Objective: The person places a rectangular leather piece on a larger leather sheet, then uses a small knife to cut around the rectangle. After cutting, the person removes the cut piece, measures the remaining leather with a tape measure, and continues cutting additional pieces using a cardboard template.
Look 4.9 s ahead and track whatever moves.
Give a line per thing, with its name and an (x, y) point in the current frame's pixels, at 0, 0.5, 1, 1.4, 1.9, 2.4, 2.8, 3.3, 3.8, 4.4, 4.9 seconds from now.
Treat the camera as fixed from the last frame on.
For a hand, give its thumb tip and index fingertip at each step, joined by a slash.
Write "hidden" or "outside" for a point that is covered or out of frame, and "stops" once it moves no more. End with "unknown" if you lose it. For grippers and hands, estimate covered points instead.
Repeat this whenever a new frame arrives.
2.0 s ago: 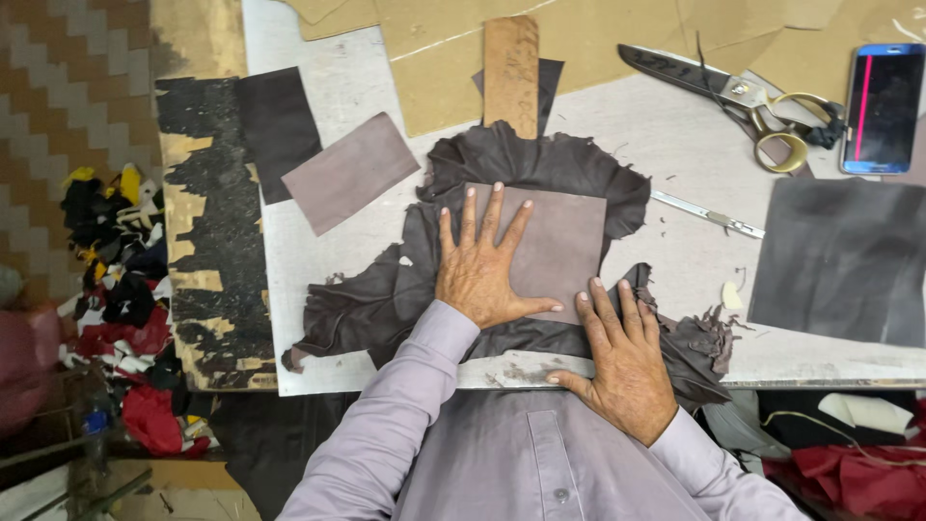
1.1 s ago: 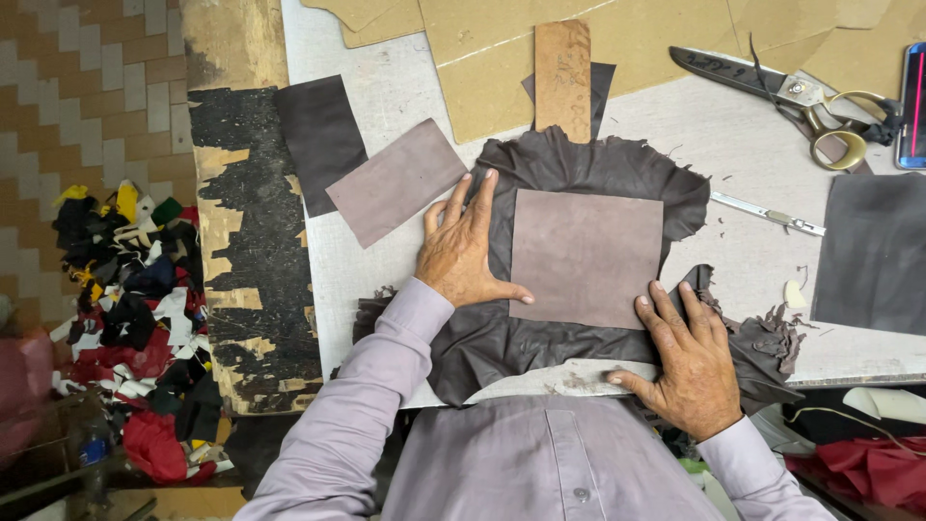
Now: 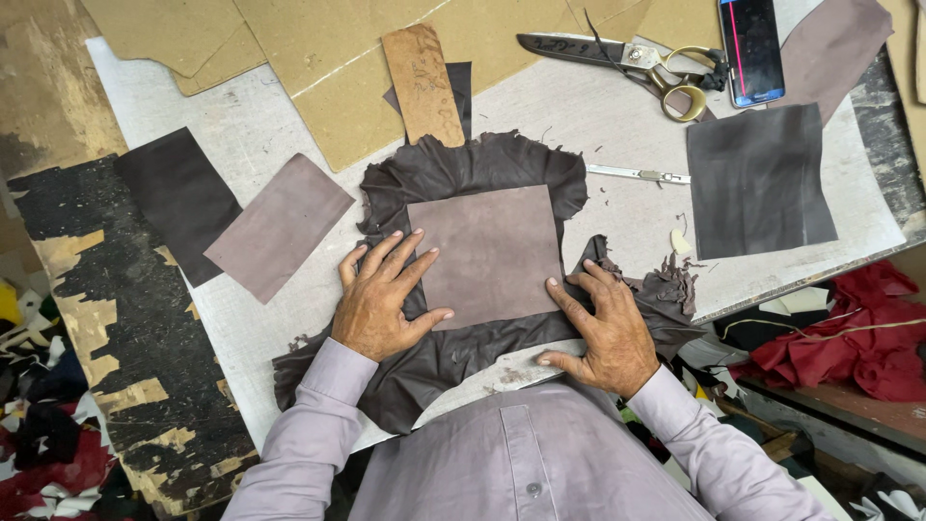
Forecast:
large mauve leather rectangle: (485, 256) (500, 251) (512, 246) (522, 244) (542, 236) (549, 233) (555, 231) (561, 229) (564, 229) (563, 235) (564, 240)
ragged dark leather sheet: (453, 276) (453, 276) (477, 265) (482, 265) (515, 256) stops
small silver knife: (638, 174) (638, 174) (638, 174) (638, 174) (629, 185) (660, 136) (618, 173) (597, 218) (595, 225) (595, 259) (601, 288)
left hand: (451, 318)/(433, 254) (545, 288)/(557, 225) (543, 307)/(558, 218) (552, 305)/(564, 204) (572, 300)/(584, 198) (580, 298)/(589, 195) (583, 298)/(594, 194) (587, 297)/(597, 191) (591, 294)/(603, 185) (591, 302)/(603, 188) (588, 304)/(607, 196)
right hand: (536, 366)/(551, 285) (548, 357)/(560, 278) (589, 163)/(599, 130) (576, 151)/(584, 142) (668, 174)/(665, 163) (695, 138)/(697, 125) (627, 174)/(636, 179) (622, 224)/(624, 198) (618, 214)/(623, 182) (622, 250)/(621, 222) (624, 284)/(624, 257)

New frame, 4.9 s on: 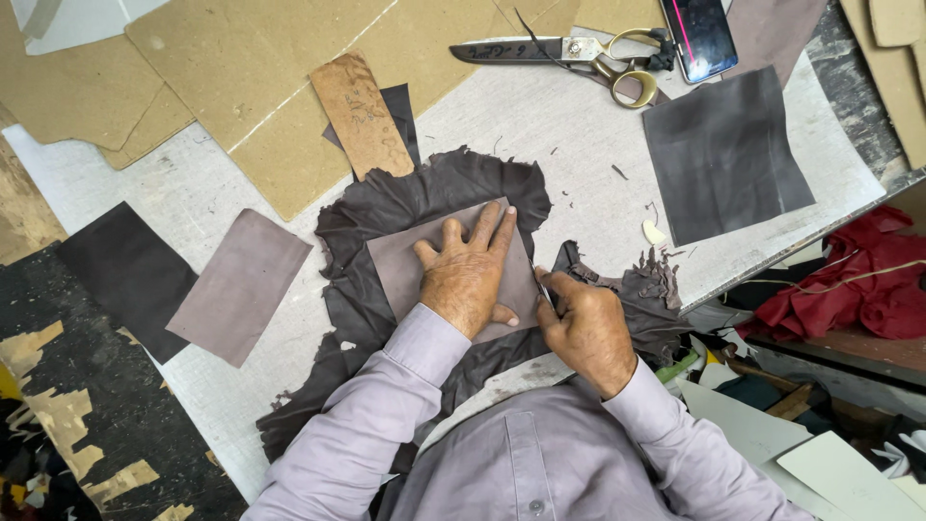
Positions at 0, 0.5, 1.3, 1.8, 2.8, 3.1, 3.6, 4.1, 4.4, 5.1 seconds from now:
large mauve leather rectangle: (454, 278) (451, 274) (451, 268) (450, 268) (450, 268) (449, 267) stops
ragged dark leather sheet: (421, 300) (421, 300) (421, 300) (421, 300) (403, 291) (402, 291) (394, 294) stops
small silver knife: (546, 291) (547, 313) (619, 365) (660, 227) (519, 126) (521, 125) (540, 308) (536, 304) (536, 300) (445, 350)
ragged dark leather offcut: hidden hidden (618, 296) (632, 254) (594, 66) stops
left hand: (508, 328)/(511, 212) (519, 309)/(525, 232) (519, 305)/(520, 224) (517, 303)/(494, 216) (516, 301)/(496, 206) (515, 304)/(496, 207) (499, 296)/(492, 211) (421, 330)/(429, 308) (419, 327)/(428, 303) (413, 338)/(431, 307)
right hand: (541, 304)/(539, 274) (543, 316)/(540, 287) (628, 370)/(616, 347) (660, 247)/(677, 240) (497, 146)/(507, 138) (502, 150)/(515, 143) (535, 312)/(526, 299) (528, 305)/(528, 298) (528, 302)/(529, 296) (488, 346)/(447, 340)

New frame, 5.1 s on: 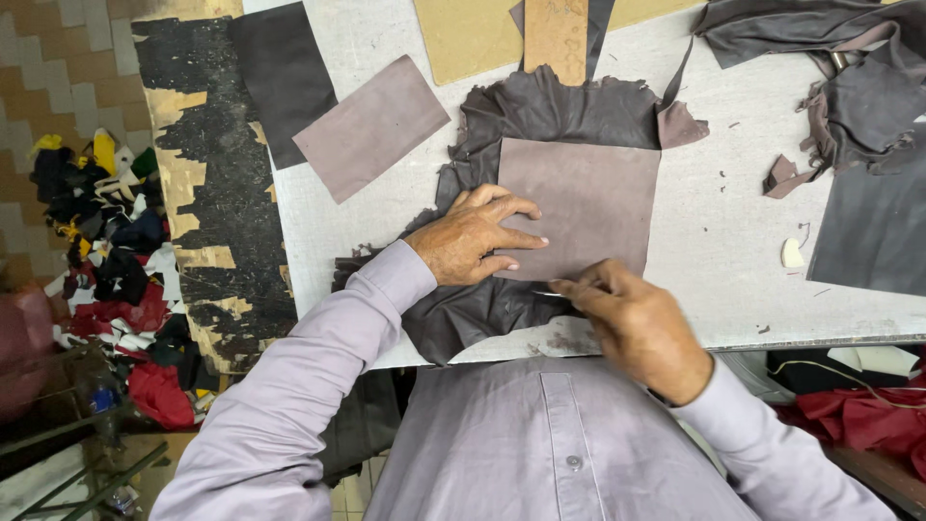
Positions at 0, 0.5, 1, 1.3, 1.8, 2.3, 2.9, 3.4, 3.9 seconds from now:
small silver knife: (556, 294) (511, 284) (528, 289) (563, 294) (616, 296) (678, 297) (667, 267) (640, 265) (637, 263)
brown cardboard strip with hole: (556, 38) (556, 38) (556, 38) (556, 38) (556, 38) (556, 38) (556, 38) (556, 38) (548, 12)
left hand: (511, 272)/(543, 251) (515, 280)/(547, 255) (507, 282)/(546, 257) (505, 284)/(545, 259) (506, 283)/(543, 257) (506, 280)/(541, 256) (501, 219)/(516, 202) (477, 116)/(447, 78) (557, 50)/(500, 13)
right hand: (593, 310)/(559, 286) (541, 293)/(520, 279) (566, 302)/(537, 283) (603, 310)/(573, 288) (656, 311)/(625, 290) (704, 306)/(695, 295) (655, 250)/(656, 228) (636, 256)/(637, 238) (637, 259)/(636, 238)

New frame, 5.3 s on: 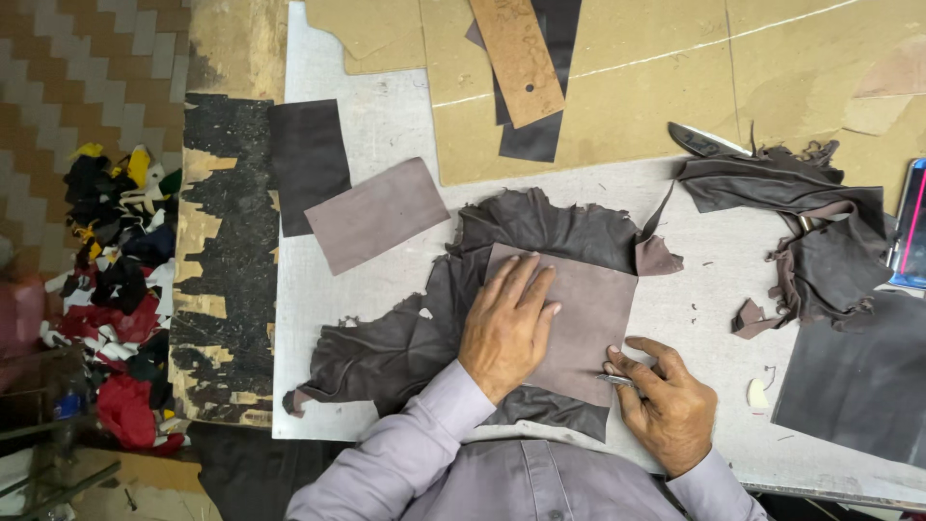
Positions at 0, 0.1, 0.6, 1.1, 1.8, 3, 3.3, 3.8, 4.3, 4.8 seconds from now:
small silver knife: (616, 379) (617, 379) (651, 336) (596, 201) (509, 252) (619, 279) (649, 289) (702, 285) (600, 356) (591, 357)
left hand: (556, 307)/(548, 267) (562, 311)/(537, 258) (574, 322)/(551, 266) (586, 335)/(562, 278) (572, 343)/(535, 284) (582, 342)/(529, 273) (581, 341)/(528, 274) (581, 339)/(529, 275) (565, 327)/(527, 272) (524, 330)/(491, 270)
right hand: (617, 374)/(614, 352) (615, 372)/(616, 354) (645, 332)/(642, 316) (581, 234)/(602, 216) (537, 266)/(521, 246) (646, 291)/(627, 274) (688, 312)/(665, 285) (713, 300)/(705, 283) (590, 344)/(590, 313) (578, 342)/(579, 314)

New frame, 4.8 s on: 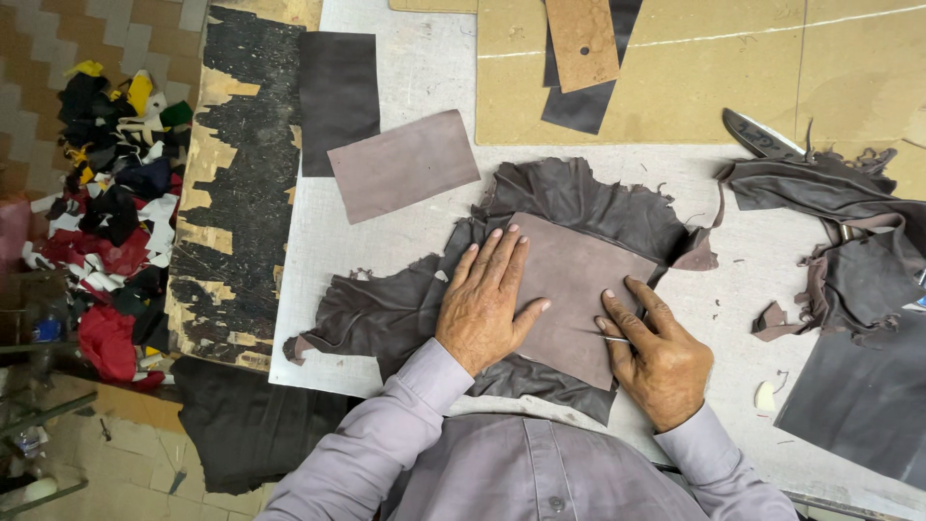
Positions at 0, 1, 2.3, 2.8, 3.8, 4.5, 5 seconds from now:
large mauve leather rectangle: (572, 300) (552, 293) (549, 296) (547, 294) (543, 292) (530, 285) (528, 281)
small silver knife: (613, 339) (603, 342) (654, 330) (659, 331) (673, 321) (685, 326) (708, 330)
left hand: (545, 304)/(520, 239) (524, 295)/(492, 236) (586, 348)/(571, 253) unknown
right hand: (601, 322)/(607, 293) (596, 322)/(599, 295) (626, 333)/(651, 286) (627, 332)/(654, 286) (638, 327)/(688, 282) (657, 326)/(697, 286) outside

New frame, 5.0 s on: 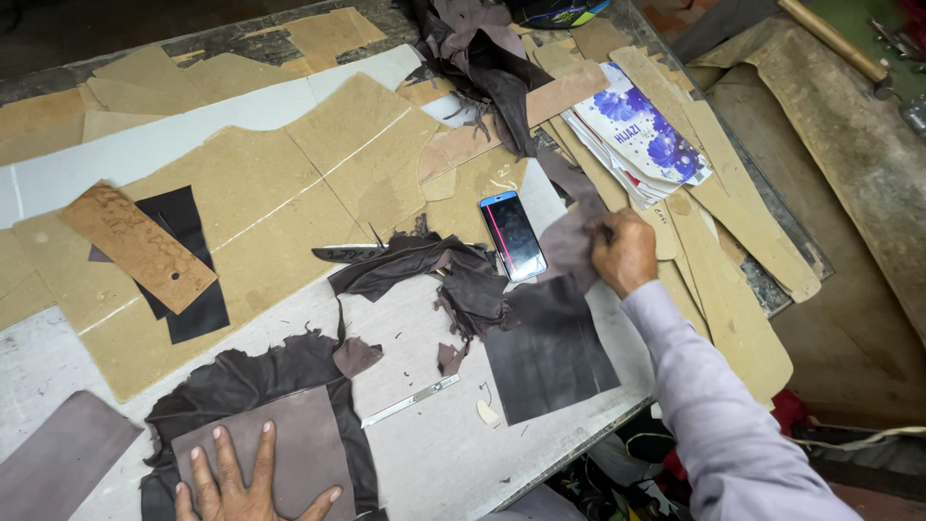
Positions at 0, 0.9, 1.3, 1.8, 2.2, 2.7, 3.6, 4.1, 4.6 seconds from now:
large mauve leather rectangle: (266, 469) (262, 475) (265, 480) (266, 479) (251, 467) (250, 447) (264, 438) (259, 439) (257, 444)
irregular mauve leather scrap: (576, 224) (607, 241) stops
large cardboard pattern with white line: (231, 232) (263, 209) (257, 203) (194, 139) (273, 164) stops
stack of long cardboard patterns: (716, 282) (716, 282) (716, 282) (716, 282) (716, 282) (702, 263) (715, 257) (710, 276) (708, 278)
left hand: (341, 480)/(277, 410) (331, 494)/(265, 416) (332, 491)/(262, 420) (332, 495)/(259, 425) (287, 472)/(258, 432) (275, 433)/(243, 397) (292, 438)/(245, 398) (291, 447)/(236, 403) (310, 460)/(245, 405)
right hand: (600, 231)/(591, 223) (375, 198)/(411, 124) (380, 186)/(417, 156) (308, 48)/(287, 34) (439, 165)/(434, 117) (629, 210)/(635, 140) (678, 204)/(667, 150) (651, 291)/(664, 202) (684, 250)/(675, 194)

